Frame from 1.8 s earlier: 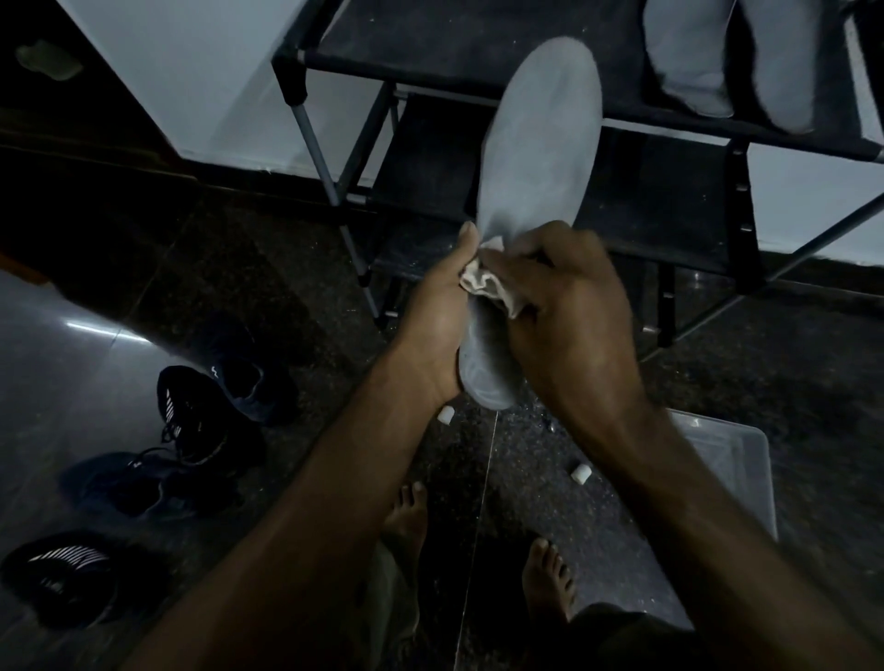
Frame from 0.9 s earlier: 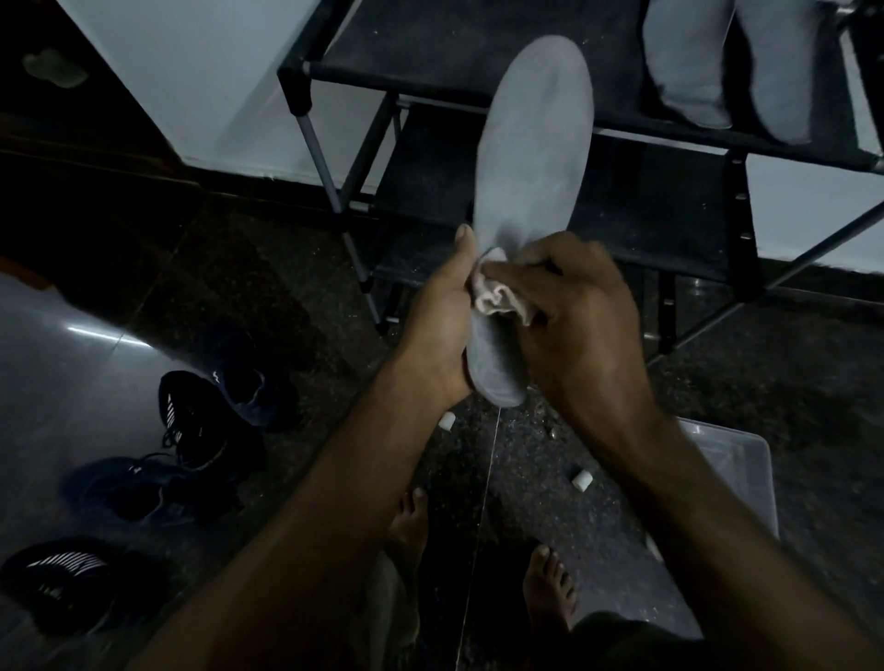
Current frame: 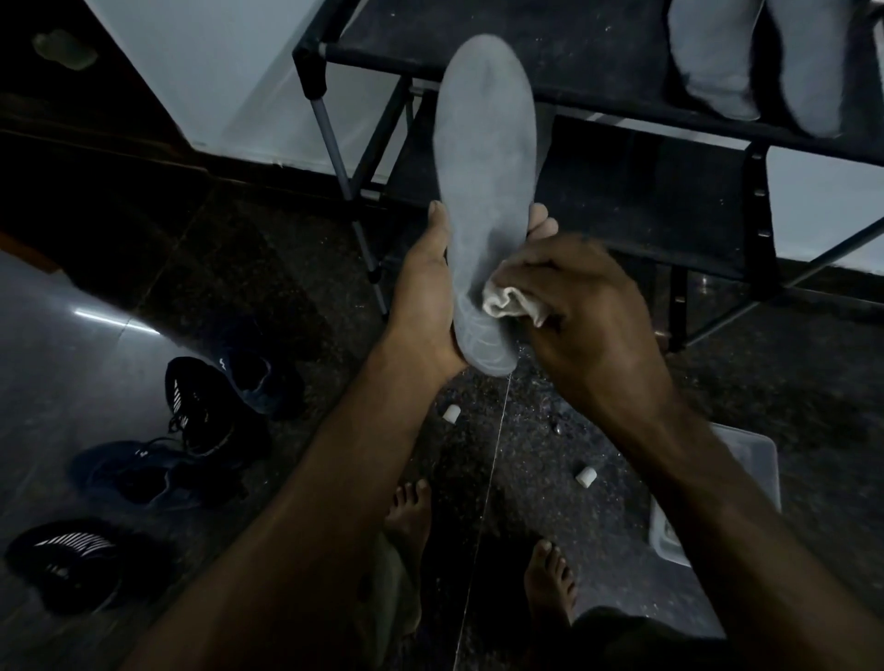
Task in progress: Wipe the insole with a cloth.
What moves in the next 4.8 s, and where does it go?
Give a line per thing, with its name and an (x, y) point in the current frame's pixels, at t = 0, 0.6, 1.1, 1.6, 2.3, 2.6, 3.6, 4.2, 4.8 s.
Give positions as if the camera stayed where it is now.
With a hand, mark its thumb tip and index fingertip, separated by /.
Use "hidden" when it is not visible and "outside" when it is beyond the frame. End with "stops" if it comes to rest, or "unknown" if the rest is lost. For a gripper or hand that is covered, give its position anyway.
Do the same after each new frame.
grey shoe insole: (486, 205) (494, 205) (488, 206) (489, 203) (500, 218) (529, 228) (506, 207) (492, 195) (485, 186)
crumpled white cloth: (512, 300) (531, 292) (497, 314) (501, 303) (495, 302) (534, 278) (554, 263) (559, 272) (524, 304)
left hand: (443, 208)/(501, 236) (443, 215)/(511, 232) (448, 208)/(514, 234) (454, 203)/(535, 223) (465, 214)/(546, 241) (496, 228)/(569, 246) (489, 211)/(544, 228) (459, 208)/(532, 217) (502, 305)/(529, 316)
right hand: (508, 301)/(495, 282) (528, 287)/(516, 272) (499, 299)/(481, 293) (493, 303)/(482, 283) (483, 304)/(469, 287) (514, 277)/(509, 258) (530, 262)/(522, 248) (532, 268)/(527, 275) (499, 314)/(494, 288)

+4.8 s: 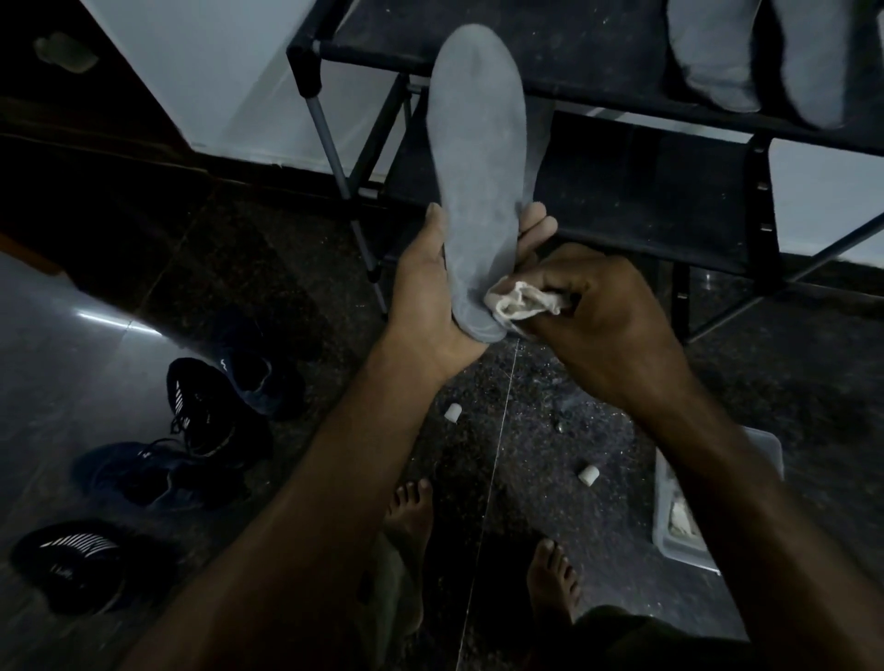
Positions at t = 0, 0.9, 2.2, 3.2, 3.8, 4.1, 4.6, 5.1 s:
grey shoe insole: (481, 183) (466, 180) (453, 170) (468, 162) (475, 163) (475, 162) (493, 168) (501, 167)
crumpled white cloth: (521, 302) (513, 307) (518, 287) (479, 302) (532, 274) (504, 286) (543, 269) (567, 260)
left hand: (500, 303)/(527, 314) (428, 218)/(502, 228) (423, 197)/(509, 188) (435, 201)/(524, 204) (451, 200)/(537, 198) (449, 199)/(542, 203) (463, 204)/(562, 220) (475, 206)/(582, 218)
right hand: (495, 312)/(491, 286) (490, 317)/(488, 308) (497, 289)/(496, 266) (464, 302)/(458, 280) (513, 273)/(518, 266) (489, 290)/(489, 274) (523, 266)/(529, 257) (552, 252)/(557, 246)

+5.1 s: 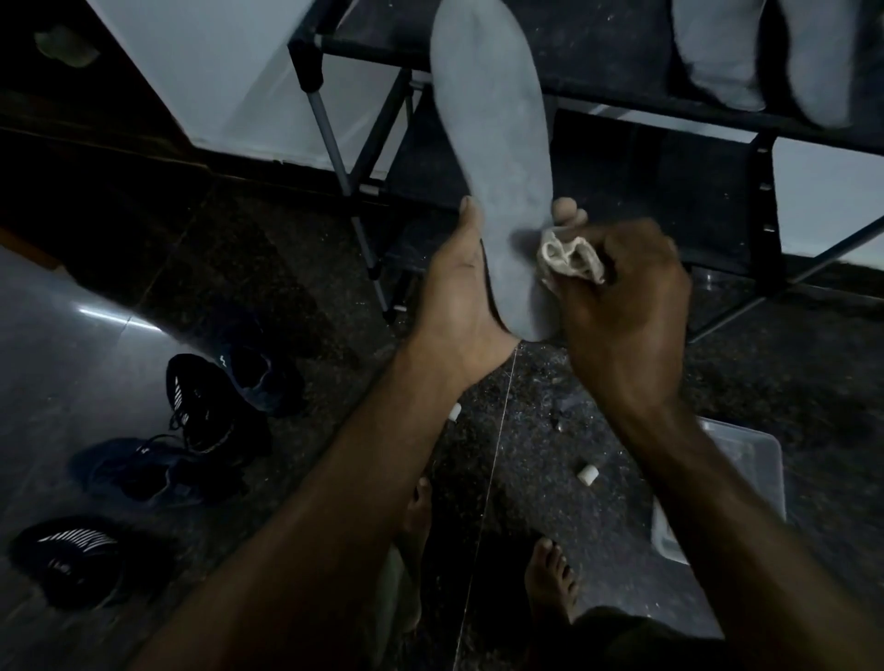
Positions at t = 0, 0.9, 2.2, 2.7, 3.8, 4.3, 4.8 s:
grey shoe insole: (504, 163) (535, 166) (519, 158) (503, 161) (500, 195) (493, 196) (500, 193)
crumpled white cloth: (569, 257) (556, 257) (615, 225) (571, 253) (508, 283) (480, 303) (524, 275)
left hand: (477, 202)/(585, 215) (491, 220)/(580, 240) (482, 212)/(559, 211) (469, 203)/(541, 204) (465, 197)/(564, 216) (455, 196)/(556, 210) (467, 198)/(574, 218)
right hand: (554, 249)/(559, 244) (542, 259)/(542, 244) (585, 224)/(589, 211) (541, 256)/(539, 243) (503, 281)/(491, 260) (478, 298)/(465, 272) (518, 279)/(511, 257)

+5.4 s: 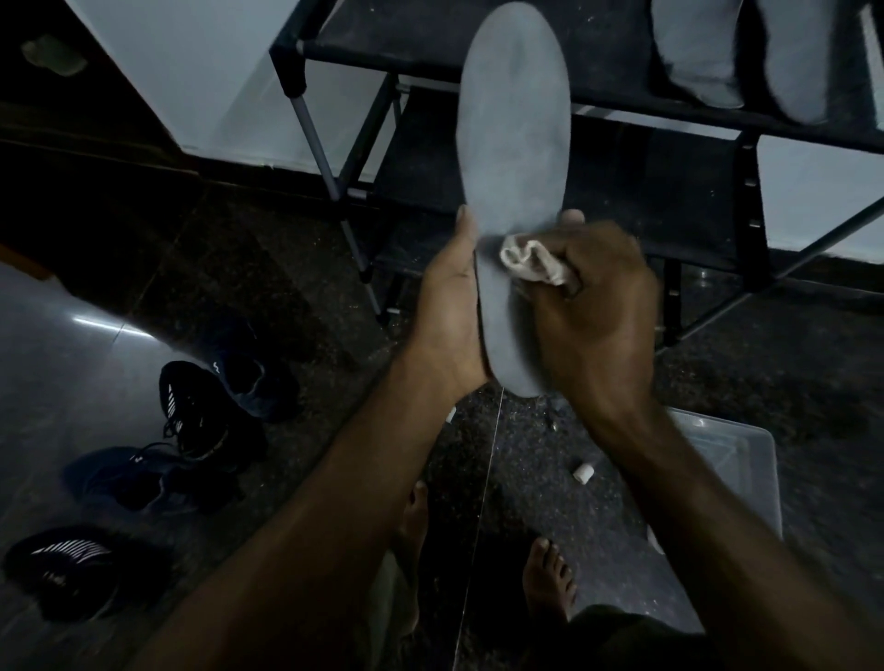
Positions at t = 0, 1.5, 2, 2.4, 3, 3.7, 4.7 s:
grey shoe insole: (515, 198) (487, 259) (506, 266) (517, 272) (513, 262) (528, 292) (506, 314)
crumpled white cloth: (535, 260) (538, 262) (553, 256) (556, 252) (509, 277) (563, 257) (510, 270)
left hand: (476, 217)/(564, 226) (429, 196)/(529, 203) (451, 202)/(548, 210) (462, 211)/(548, 219) (457, 211)/(542, 228) (475, 227)/(546, 233) (465, 223)/(546, 237)
right hand: (525, 251)/(520, 246) (515, 258)/(524, 243) (540, 255)/(539, 241) (544, 249)/(543, 241) (501, 277)/(494, 261) (546, 250)/(558, 245) (502, 258)/(508, 244)

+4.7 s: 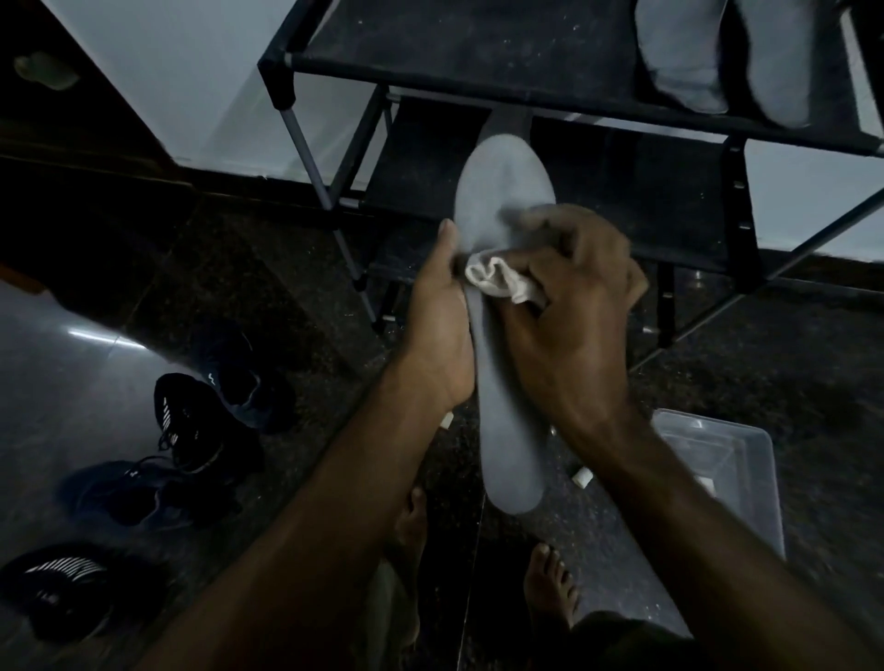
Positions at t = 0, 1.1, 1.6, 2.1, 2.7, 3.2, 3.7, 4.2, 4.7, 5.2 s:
grey shoe insole: (497, 321) (518, 325) (502, 328) (512, 330) (518, 348) (527, 366) (541, 379) (546, 380) (540, 388) (528, 389)
crumpled white cloth: (500, 278) (534, 253) (504, 268) (520, 259) (556, 253) (545, 242) (611, 223) (620, 222) (580, 229) (547, 242)
left hand: (454, 232)/(535, 244) (475, 237)/(558, 254) (463, 234)/(552, 244) (470, 237)/(548, 248) (467, 231)/(535, 246) (494, 244)/(552, 258) (512, 251)/(572, 265) (523, 252)/(586, 268) (534, 261)/(592, 276) (524, 261)/(582, 273)
right hand: (491, 266)/(497, 252) (525, 258)/(519, 266) (495, 265)/(501, 293) (514, 259)/(513, 272) (541, 245)/(552, 260) (545, 242)/(546, 248) (603, 211)/(600, 244) (608, 210)/(601, 248) (569, 229)/(570, 248) (530, 242)/(531, 258)

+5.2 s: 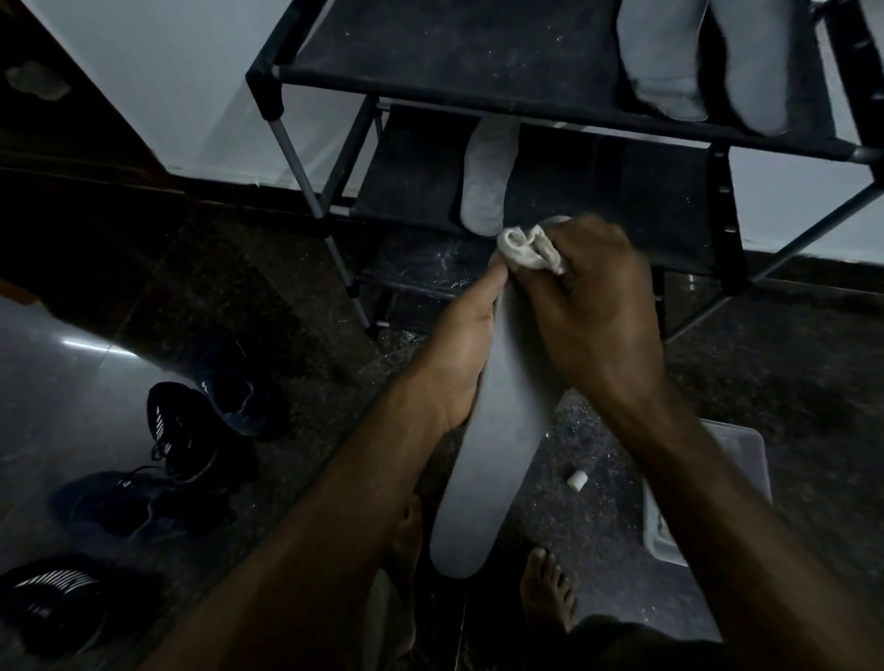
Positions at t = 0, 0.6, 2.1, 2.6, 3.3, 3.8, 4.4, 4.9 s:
grey shoe insole: (515, 394) (471, 333) (583, 66) (587, 24) (586, 33) (598, 21) stops
crumpled white cloth: (530, 249) (528, 282) (656, 87) (635, 28) (634, 40) (657, 32) (670, 18) (533, 231)
left hand: (510, 267)/(567, 279) (393, 226)/(498, 234) (545, 58)/(556, 67) (564, 13)/(562, 25) (563, 19)/(548, 34) outside/(551, 28) (487, 69)/(499, 97) (461, 219)/(450, 225)
right hand: (514, 249)/(515, 265) (509, 287)/(498, 276) (622, 86)/(617, 89) (612, 27)/(613, 54) (616, 42)/(616, 68) (638, 30)/(634, 46) (646, 7)/(642, 17) (519, 232)/(518, 222)

